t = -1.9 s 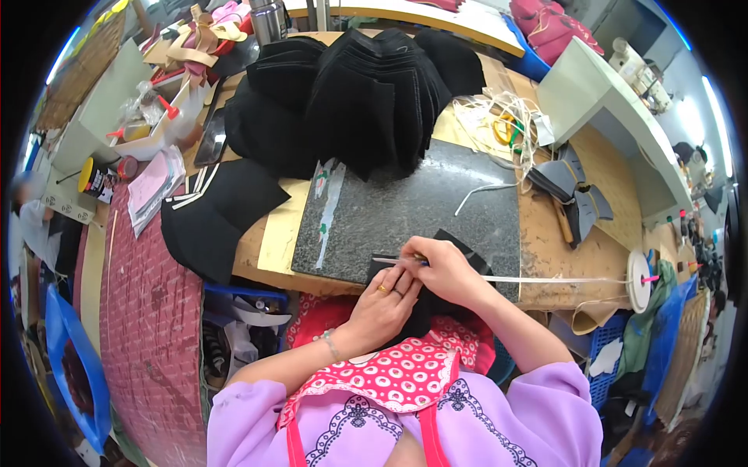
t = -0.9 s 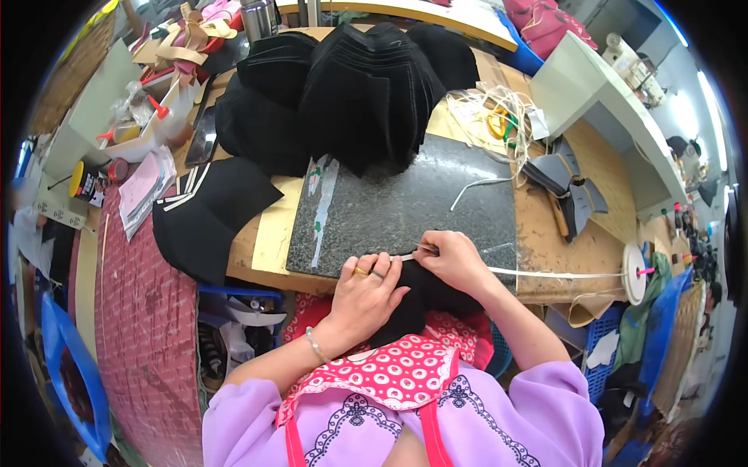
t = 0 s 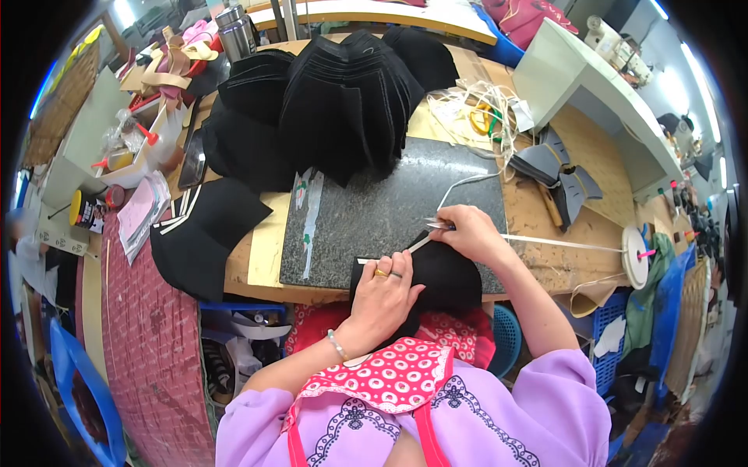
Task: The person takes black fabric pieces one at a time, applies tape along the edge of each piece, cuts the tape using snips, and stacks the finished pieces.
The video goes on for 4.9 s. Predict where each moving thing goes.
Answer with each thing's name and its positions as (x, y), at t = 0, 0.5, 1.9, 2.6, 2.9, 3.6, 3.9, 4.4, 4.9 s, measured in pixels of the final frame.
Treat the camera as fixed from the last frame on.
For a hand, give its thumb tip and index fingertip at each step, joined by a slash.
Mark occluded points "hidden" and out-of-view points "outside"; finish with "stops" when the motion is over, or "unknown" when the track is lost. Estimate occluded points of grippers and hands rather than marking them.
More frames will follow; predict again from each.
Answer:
small metal thread snips: (441, 224) (459, 198) (433, 231) (444, 237) (454, 243) (563, 290) (581, 341) (573, 303) (528, 303)
white tape strip on a reel: (555, 243) (557, 228) (535, 243) (538, 248) (538, 248) (538, 248) (567, 257) (592, 269) (590, 284)
black fabric piece: (423, 278) (425, 277) (423, 280) (420, 283) (389, 287) (190, 231) (205, 231) stops
left hand: (417, 287)/(407, 253) (420, 283)/(413, 247) (419, 283)/(412, 248) (416, 279)/(405, 244) (371, 279)/(360, 272) (279, 199)/(280, 167) (472, 235)/(482, 216) (510, 285)/(524, 277) (559, 273)/(554, 267)
right hand: (433, 237)/(444, 230) (460, 206)/(467, 199) (431, 233)/(447, 233) (434, 241)/(444, 234) (445, 248)/(447, 242) (551, 295)/(550, 290) (577, 346)/(579, 336) (566, 302)/(578, 291) (519, 299)/(515, 293)

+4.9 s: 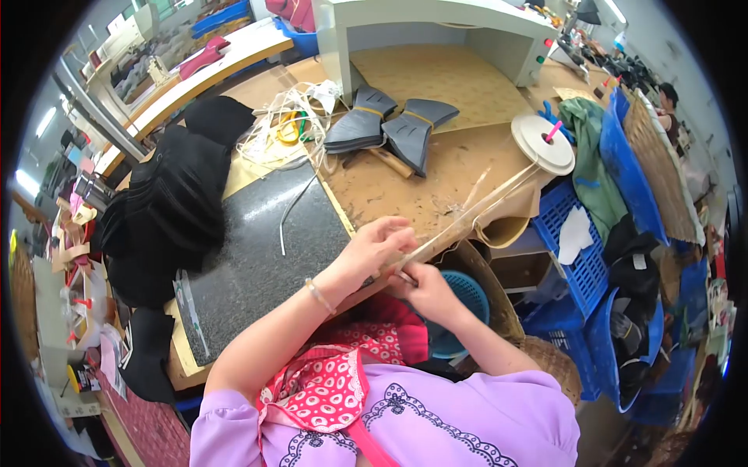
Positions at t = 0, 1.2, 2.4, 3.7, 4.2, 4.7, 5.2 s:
small metal thread snips: (407, 278) hidden (289, 333) (292, 303) (290, 302) (289, 293) (296, 282)
white tape strip on a reel: (467, 217) (372, 237) (355, 309) (378, 288) (376, 289) (372, 285) (379, 279)
left hand: (407, 234)/(410, 227) (276, 299)/(282, 289) (241, 359)/(240, 356) (287, 431)/(292, 417) (278, 405)/(276, 405) (207, 315)/(203, 300) (128, 255)/(131, 271)
right hand: (390, 281)/(385, 275) (594, 268)/(614, 208) (289, 338)/(279, 334) (277, 307)/(282, 312) (274, 308)/(282, 310) (270, 299)/(275, 300) (276, 289)/(279, 291)

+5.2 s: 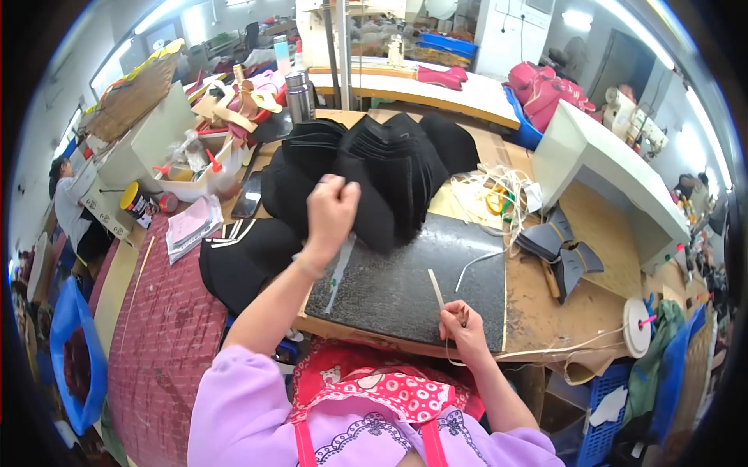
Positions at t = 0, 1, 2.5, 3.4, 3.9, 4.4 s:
small metal thread snips: (462, 318) (453, 300) (435, 329) (443, 319) (440, 319) (456, 307)
white tape strip on a reel: (526, 353) (520, 356) (532, 356) (534, 355) (541, 353) (550, 349)
black fabric piece: (365, 204) (416, 332) (410, 344) (422, 348) stops
left hand: (351, 185)/(339, 198) (405, 342)/(409, 315) (395, 352)/(397, 326) (400, 359)/(414, 334) (415, 361)/(420, 333) (426, 357)/(427, 323)
right hand: (444, 311)/(441, 314) (432, 301)/(430, 303) (424, 331)/(427, 331) (431, 325)/(435, 325) (433, 323)/(438, 322) (452, 314)/(453, 312)

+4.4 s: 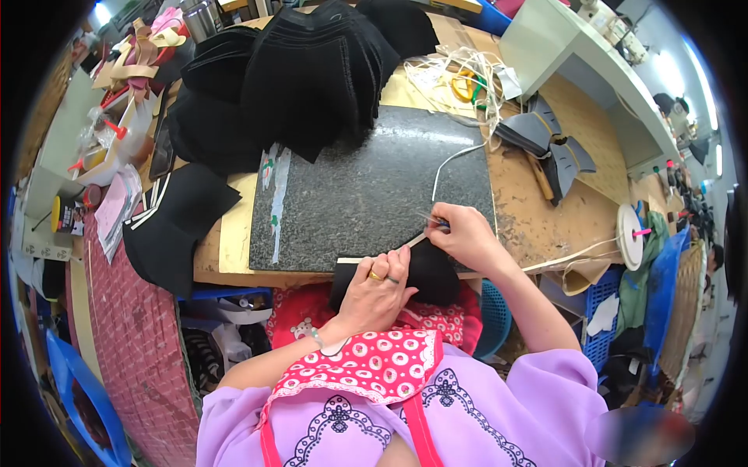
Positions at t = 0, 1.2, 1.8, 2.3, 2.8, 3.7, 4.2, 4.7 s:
small metal thread snips: (436, 222) (435, 241) (446, 241) (455, 246) (457, 252) (463, 244) (459, 246) (460, 250)
white tape strip on a reel: (549, 263) (522, 249) stops
black fabric piece: (409, 278) (403, 284) (397, 293) (403, 289) (383, 309) (177, 222) (167, 227) (167, 227)
left hand: (410, 289)/(404, 249) (422, 286)/(417, 242) (408, 281)/(401, 252) (394, 262)/(397, 243) (366, 271)/(356, 271) (171, 194)/(163, 195) (296, 122)/(289, 102) (314, 77)/(313, 58)
right hand: (433, 232)/(434, 228) (422, 240)/(442, 236) (430, 243)/(445, 239) (438, 247)/(452, 248) (436, 250)/(446, 251) (443, 234)/(445, 236) stops

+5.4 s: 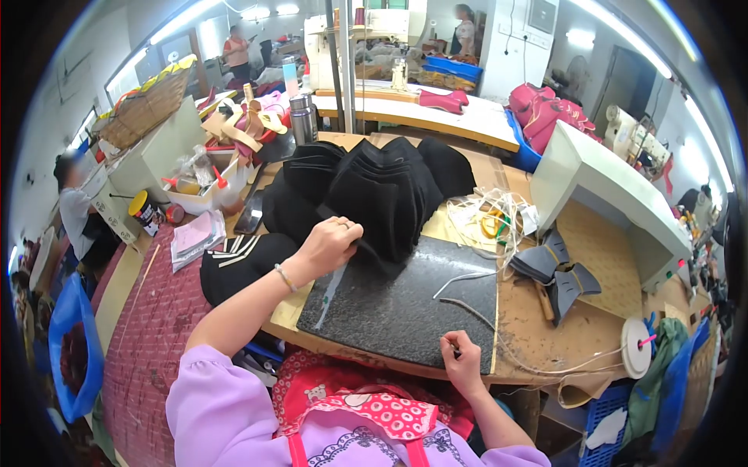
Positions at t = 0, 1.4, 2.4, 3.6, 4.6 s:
small metal thread snips: (455, 349) (445, 349) (406, 323) (405, 330) (430, 315)
white tape strip on a reel: (524, 365) (524, 365) (499, 366) (506, 360) (527, 341)
black fabric piece: (365, 228) (397, 358) (391, 357) (394, 360) (400, 357)
left hand: (352, 247)/(355, 240) (387, 364)/(398, 343) (373, 362)/(377, 340) (386, 363)/(386, 333) (415, 362)/(409, 327)
right hand: (442, 343)/(445, 340) (432, 351)/(440, 354) (391, 329)/(394, 333) (400, 331)/(407, 331) (427, 321)/(431, 320)

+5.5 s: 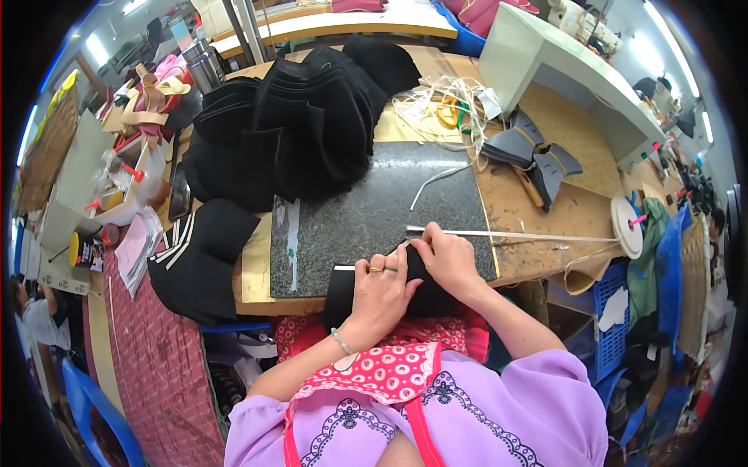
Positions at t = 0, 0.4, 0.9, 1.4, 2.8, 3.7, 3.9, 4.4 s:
small metal thread snips: (415, 235) (405, 264) (406, 253) (416, 263) (416, 236) (384, 263) (402, 258) (400, 262)
white tape strip on a reel: (520, 236) (510, 241) (510, 241) (510, 241) (523, 237) (493, 277) (505, 268) (512, 262)
black fabric piece: (397, 286) (376, 295) (205, 255) stops
black fabric piece: hidden hidden hidden (295, 160) (392, 284) (382, 289) (388, 294) (390, 294)
left hand: (417, 281)/(404, 247) (368, 273)/(359, 258) (195, 226)/(185, 222) (301, 168)/(288, 173) (396, 312)/(387, 275) (371, 303)/(358, 271) stops
right hand: (414, 243)/(428, 241) (389, 274)/(398, 266) (388, 254)/(397, 256) (397, 262)/(404, 262) (424, 238)/(422, 232) (374, 265)/(378, 265) (392, 263)/(396, 260) (393, 270)/(397, 266)

